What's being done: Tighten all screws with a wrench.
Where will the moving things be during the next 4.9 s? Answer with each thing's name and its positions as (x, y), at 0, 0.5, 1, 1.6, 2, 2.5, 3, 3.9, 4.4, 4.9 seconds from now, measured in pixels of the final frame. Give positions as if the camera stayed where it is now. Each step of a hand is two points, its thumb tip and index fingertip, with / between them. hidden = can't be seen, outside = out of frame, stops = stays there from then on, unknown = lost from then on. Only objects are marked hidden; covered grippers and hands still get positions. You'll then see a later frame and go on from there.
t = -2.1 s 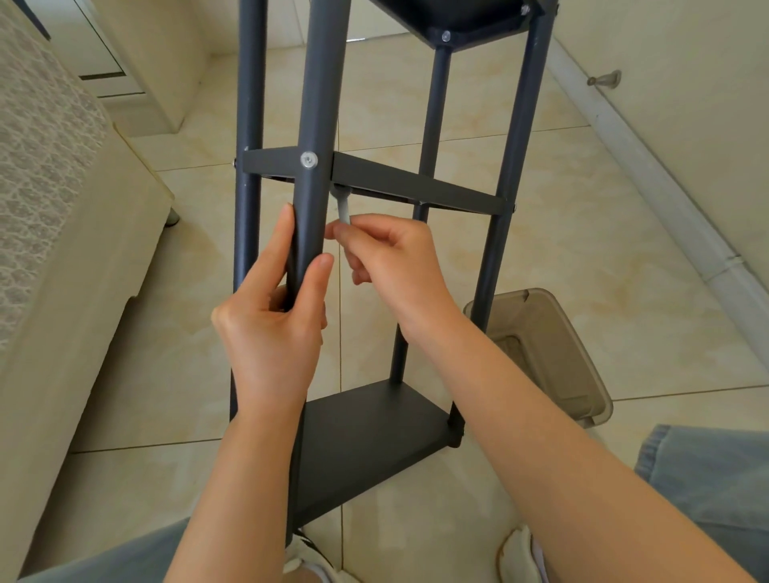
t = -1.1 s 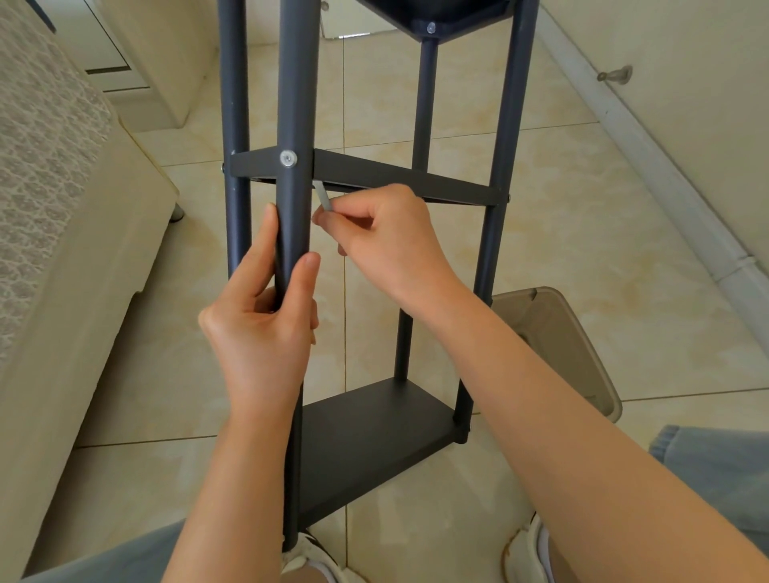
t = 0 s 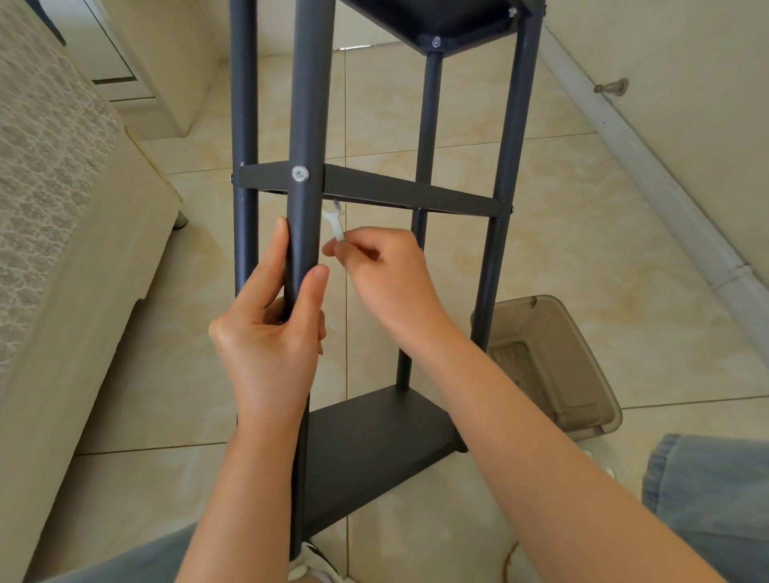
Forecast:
black three-tier storage rack: (373, 190) (383, 189) (388, 190) (385, 189) (377, 189) (368, 187) (376, 188) (374, 188) (382, 195) (376, 200)
small silver wrench: (336, 226) (346, 211) (353, 210) (348, 211) (347, 212) (331, 215) (328, 210) (322, 203) (450, 277) (531, 366)
left hand: (316, 268)/(272, 218) (330, 268)/(286, 214) (338, 270)/(293, 216) (332, 268)/(288, 217) (321, 264)/(277, 213) (304, 268)/(263, 218) (311, 265)/(271, 214) (310, 264)/(271, 214) (326, 277)/(281, 224) (325, 290)/(275, 240)
right hand: (341, 241)/(322, 248) (349, 222)/(330, 242) (355, 219)/(341, 246) (346, 222)/(336, 244) (350, 226)/(335, 226) (329, 223)/(331, 249) (326, 222)/(317, 232) (325, 212)/(322, 214) (440, 291)/(434, 282) (540, 374)/(531, 384)

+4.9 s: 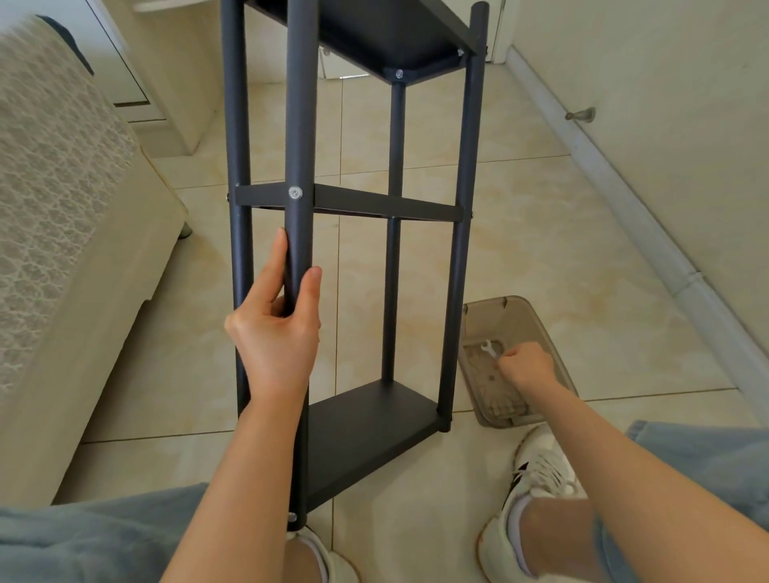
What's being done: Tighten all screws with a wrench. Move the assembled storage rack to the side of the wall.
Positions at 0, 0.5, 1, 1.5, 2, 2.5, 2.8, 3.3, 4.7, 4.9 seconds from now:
black three-tier storage rack: (351, 202) (347, 203) (354, 207) (366, 212) (366, 224) (347, 211) (328, 228) (304, 244) outside outside
small silver wrench: (493, 351) (491, 373) (490, 393) stops
left hand: (310, 273)/(272, 231) (301, 273)/(262, 233) (315, 279)/(275, 233) (329, 285)/(268, 224) (288, 226)/(252, 145) (257, 250)/(229, 195) (213, 199)/(185, 170) (106, 88)/(94, 70) outside outside
right hand: (506, 363)/(499, 372) (507, 381)/(509, 396) (475, 220)/(482, 221) (480, 220)/(491, 172) (477, 231)/(487, 186) (469, 209)/(478, 153) (451, 217)/(460, 165) (413, 89)/(434, 48) outside outside

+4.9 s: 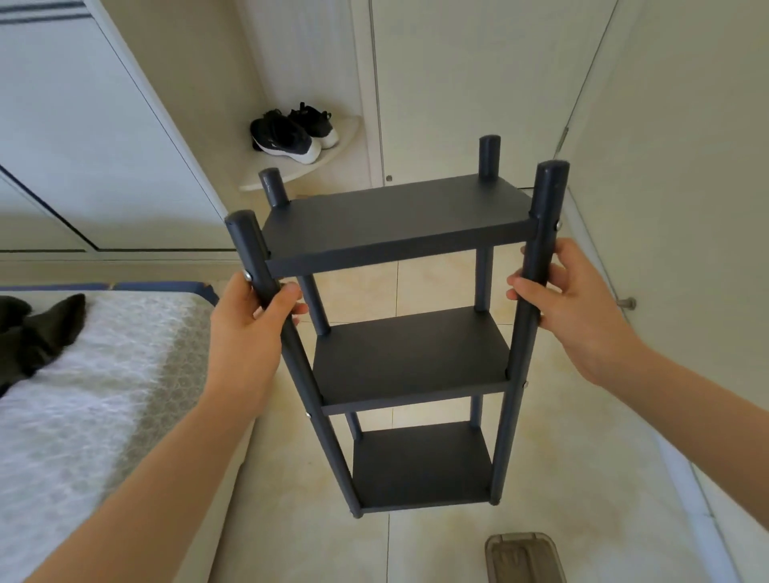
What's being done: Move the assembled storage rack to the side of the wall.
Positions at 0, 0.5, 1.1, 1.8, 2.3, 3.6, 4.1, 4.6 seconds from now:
black three-tier storage rack: (411, 357) (403, 203) (590, 60) (646, 19) (737, 20) (718, 218) (709, 245) (715, 241)
left hand: (289, 284)/(285, 270) (212, 119)/(199, 89) outside outside outside (639, 185)/(661, 180) (641, 203)/(649, 206) (694, 197)/(689, 194)
right hand: (510, 274)/(520, 253) (630, 137)/(663, 116) outside outside outside (754, 272)/(750, 271) (720, 299)/(720, 306) outside

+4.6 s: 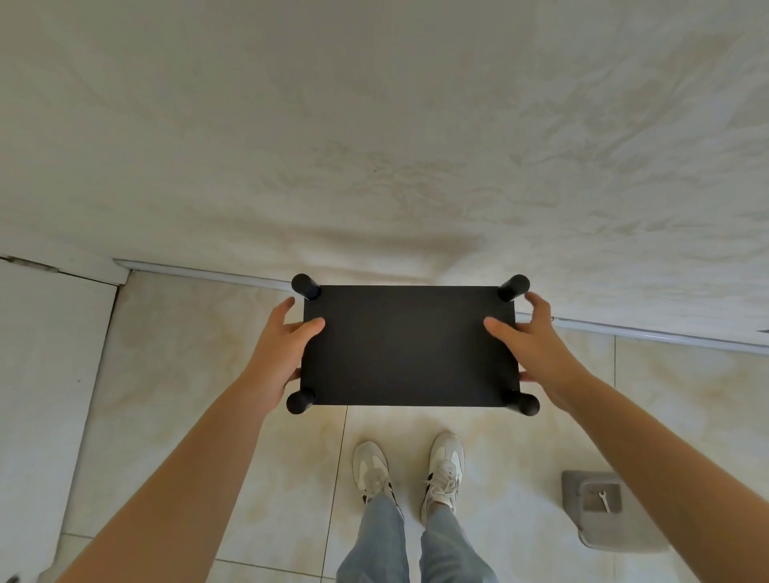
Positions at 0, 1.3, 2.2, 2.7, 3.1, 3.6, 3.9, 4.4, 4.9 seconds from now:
black three-tier storage rack: (410, 345) (437, 310) (415, 306) (423, 305) (425, 305) (425, 305) (425, 304) (426, 305) (428, 311)
left hand: (319, 319)/(296, 296) (349, 259)/(332, 255) (325, 273)/(328, 287) (330, 273)/(332, 284) (332, 273)/(338, 290) (335, 295)/(328, 279) (332, 308)/(321, 292) (331, 312)/(329, 294) (323, 313)/(313, 285)
right hand: (487, 315)/(522, 286) (527, 256)/(522, 271) (503, 287)/(508, 279) (510, 292)/(512, 281) (510, 290)/(512, 281) (510, 299)/(520, 279) (515, 310)/(524, 288) (504, 324)/(525, 288) (514, 325)/(532, 278)

